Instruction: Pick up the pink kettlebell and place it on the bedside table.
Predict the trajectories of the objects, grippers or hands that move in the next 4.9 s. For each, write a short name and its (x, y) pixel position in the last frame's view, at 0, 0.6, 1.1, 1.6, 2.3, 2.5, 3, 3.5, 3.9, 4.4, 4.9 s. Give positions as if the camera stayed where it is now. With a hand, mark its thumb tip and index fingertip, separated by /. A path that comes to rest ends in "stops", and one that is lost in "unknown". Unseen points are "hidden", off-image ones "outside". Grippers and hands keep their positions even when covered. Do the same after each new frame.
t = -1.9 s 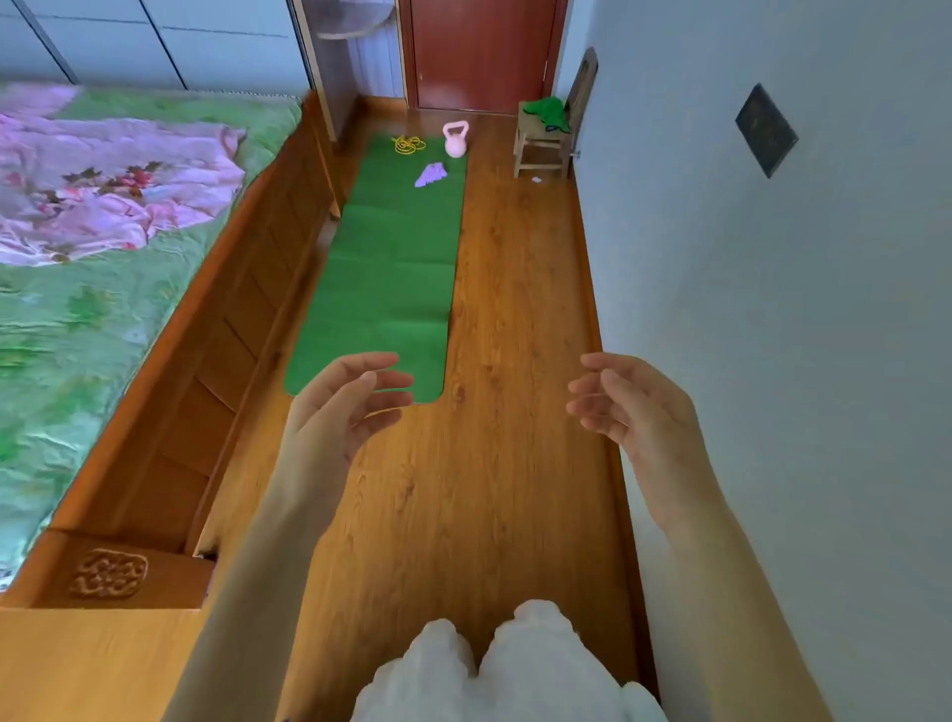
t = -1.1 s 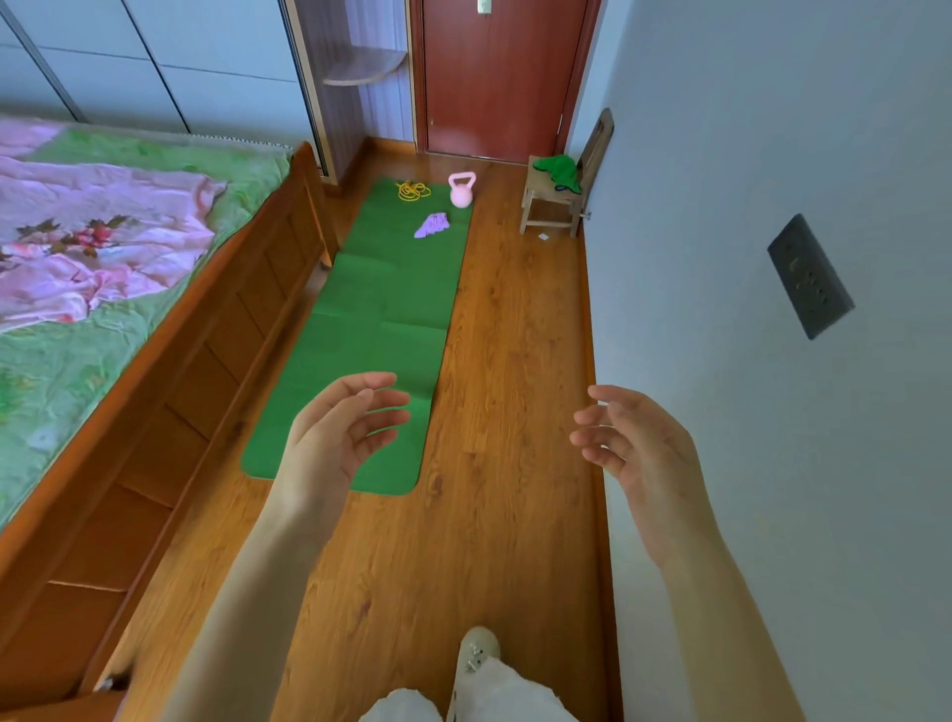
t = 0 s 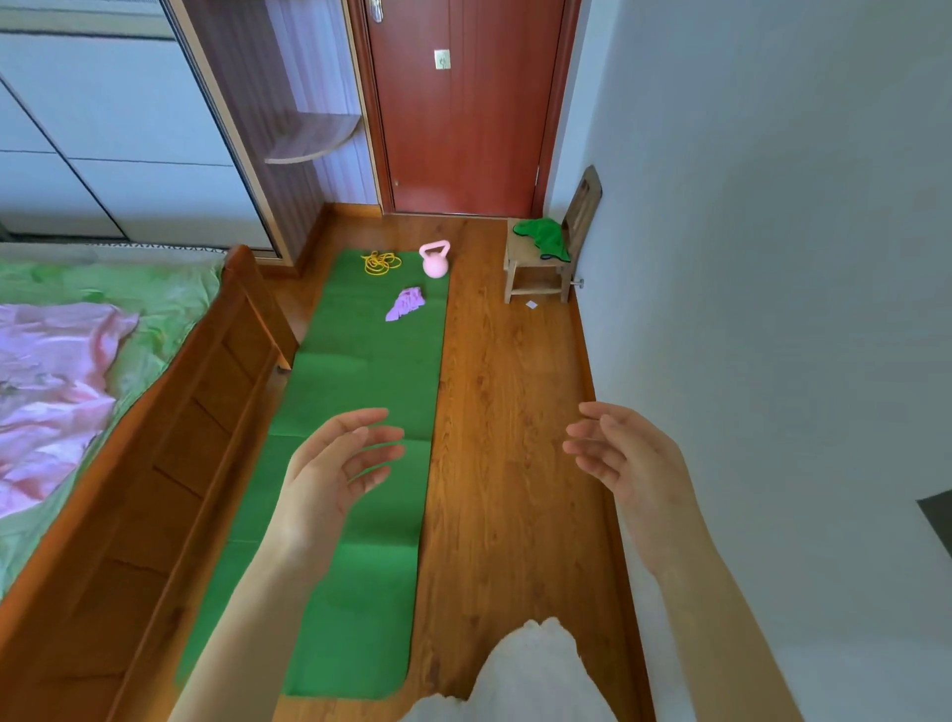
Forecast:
left hand: (366, 430)/(391, 413) (474, 226)/(492, 218) (458, 165)/(476, 162) (455, 90)/(460, 94) (456, 46)/(462, 49) (453, 54)/(460, 51) (424, 57)/(433, 50) (406, 80)/(410, 72) (407, 134)/(410, 126) (408, 208)/(414, 200) (431, 247)/(425, 239)
right hand: (600, 418)/(576, 410) (623, 221)/(607, 217) (586, 169)/(573, 166) (540, 104)/(530, 100) (525, 55)/(519, 53) (522, 57)/(516, 54) (490, 52)/(484, 48) (463, 72)/(458, 67) (454, 119)/(449, 116) (447, 189)/(445, 190) (442, 238)/(437, 232)

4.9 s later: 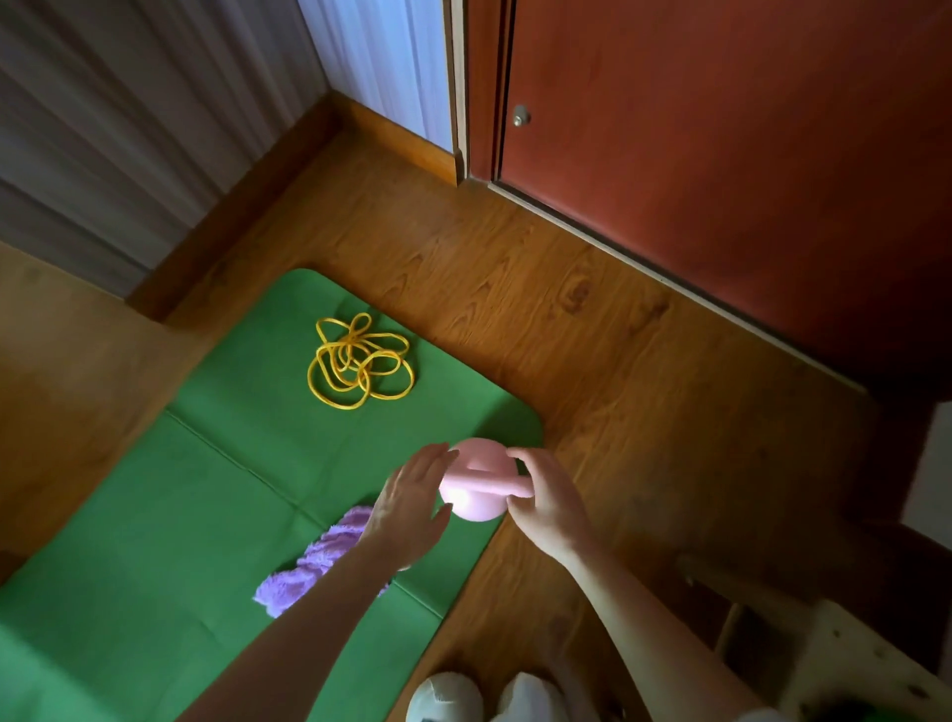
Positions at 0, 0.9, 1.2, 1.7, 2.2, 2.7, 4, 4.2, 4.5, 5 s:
pink kettlebell: (479, 479) (474, 497) (466, 531) hidden hidden hidden hidden hidden hidden hidden
left hand: (444, 516)/(451, 455) (447, 494)/(465, 474) (452, 531)/(464, 491) unknown
right hand: (506, 498)/(505, 451) (485, 501)/(486, 486) (482, 562)/(474, 543) unknown

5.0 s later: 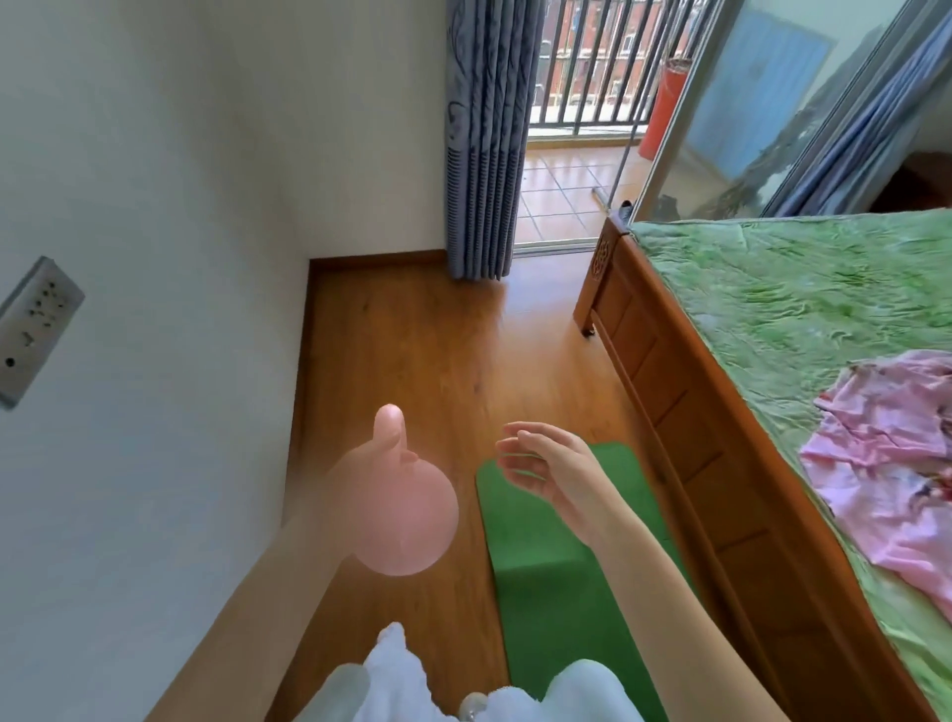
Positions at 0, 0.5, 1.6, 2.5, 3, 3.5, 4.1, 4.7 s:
pink kettlebell: (402, 503) (362, 313) (464, 168) (547, 100) (598, 86) (642, 73) (690, 71) (764, 77)
left hand: (403, 428)/(424, 455) (374, 277)/(382, 296) (476, 153)/(472, 162) (565, 95)/(561, 96) unknown
right hand: (515, 435)/(499, 431) (448, 278)/(437, 279) (531, 157)/(522, 157) (594, 96)/(589, 94) (655, 84)/(649, 84) (689, 83)/(684, 83) (729, 84)/(725, 81) (805, 85)/(801, 83)

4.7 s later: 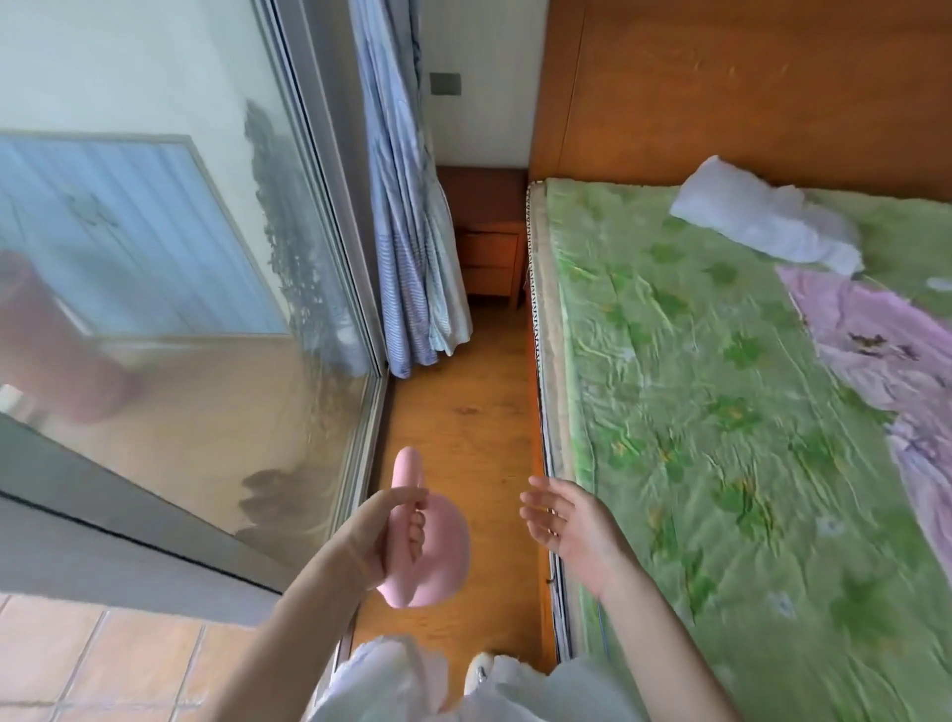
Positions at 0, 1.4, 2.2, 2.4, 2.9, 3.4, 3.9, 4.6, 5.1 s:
pink kettlebell: (419, 539) (436, 301) (468, 226) (461, 209) (449, 197) (432, 204) (423, 209) (413, 207) (413, 213)
left hand: (432, 500)/(423, 510) (454, 204)/(447, 200) (483, 119)/(479, 122) (478, 103)/(476, 109) (468, 91)/(468, 98) (445, 112)/(446, 121) (429, 126)/(430, 129) (425, 131)/(425, 135) (420, 135)/(421, 143)
right hand: (543, 482)/(526, 483) (505, 191)/(497, 192) (511, 127)/(506, 129) (509, 116)/(503, 117) (490, 95)/(485, 96) (466, 98)/(463, 99) (443, 110)/(442, 115) (454, 121)/(449, 122) (451, 123)/(447, 124)

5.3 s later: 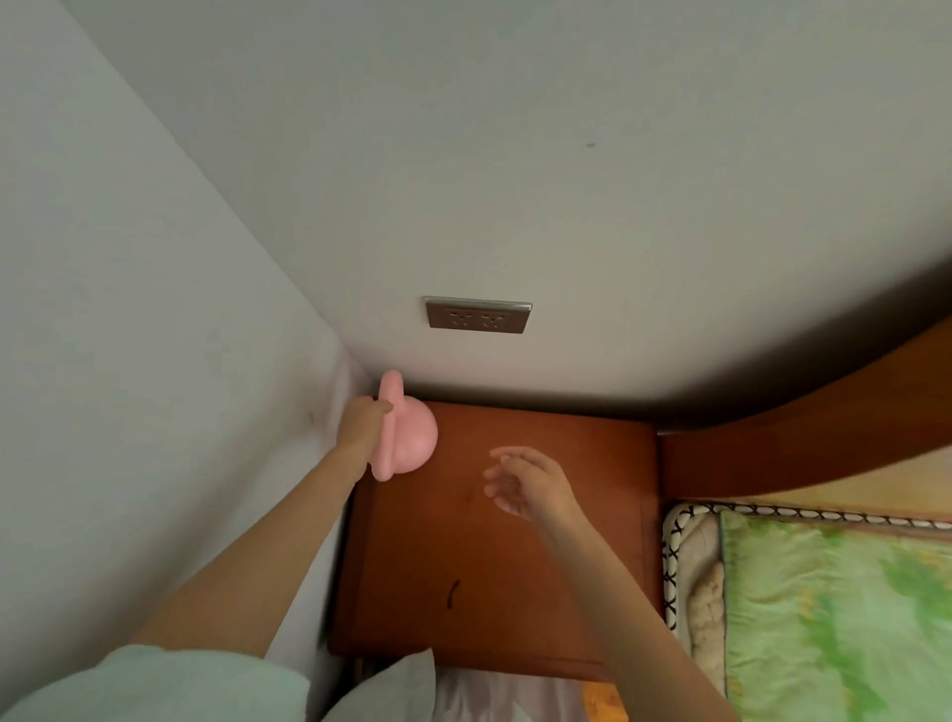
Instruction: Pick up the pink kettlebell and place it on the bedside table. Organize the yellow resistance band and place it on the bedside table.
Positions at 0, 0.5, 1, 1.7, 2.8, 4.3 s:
pink kettlebell: (400, 432) (381, 378) (381, 378) hidden hidden hidden
left hand: (385, 407)/(380, 410) (631, 641)/(561, 501) outside unknown
right hand: (503, 459)/(487, 456) (824, 654)/(808, 634) outside unknown

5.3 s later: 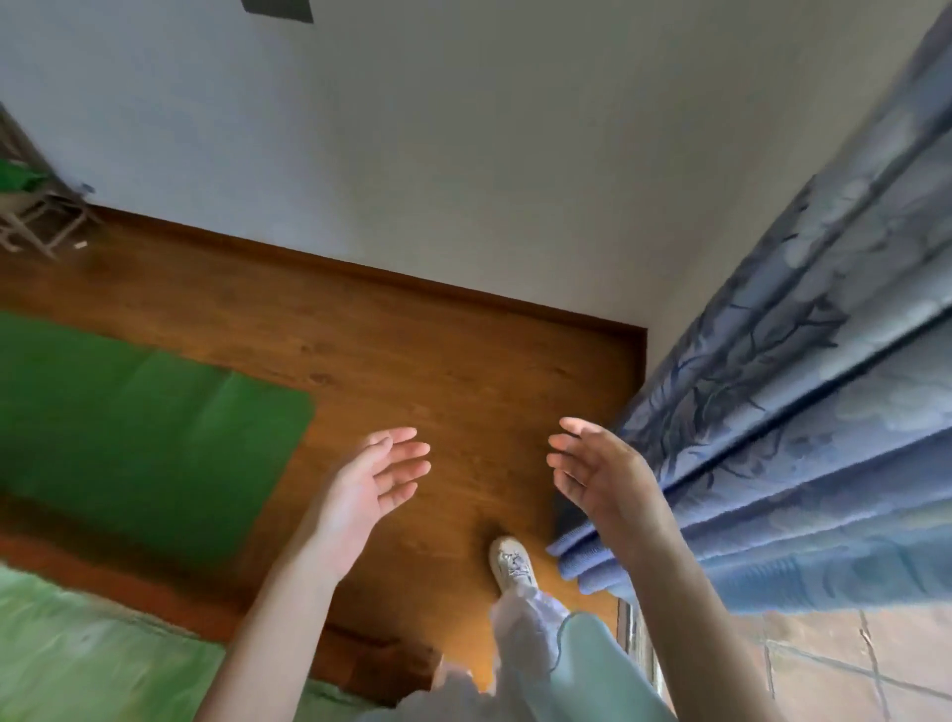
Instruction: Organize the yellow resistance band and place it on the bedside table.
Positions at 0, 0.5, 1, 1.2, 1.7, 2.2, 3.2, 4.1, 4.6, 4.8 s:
left hand: (390, 440)/(420, 434) (346, 307)/(365, 293) (274, 218)/(287, 231) (231, 199)/(245, 189) (191, 142)/(203, 136) (149, 112)/(156, 102) outside outside outside outside
right hand: (577, 429)/(555, 421) (512, 232)/(498, 232) (395, 177)/(383, 181) (343, 141)/(331, 144) (279, 80)/(269, 85) (214, 40)/(208, 45) (0, 12)/outside outside outside outside

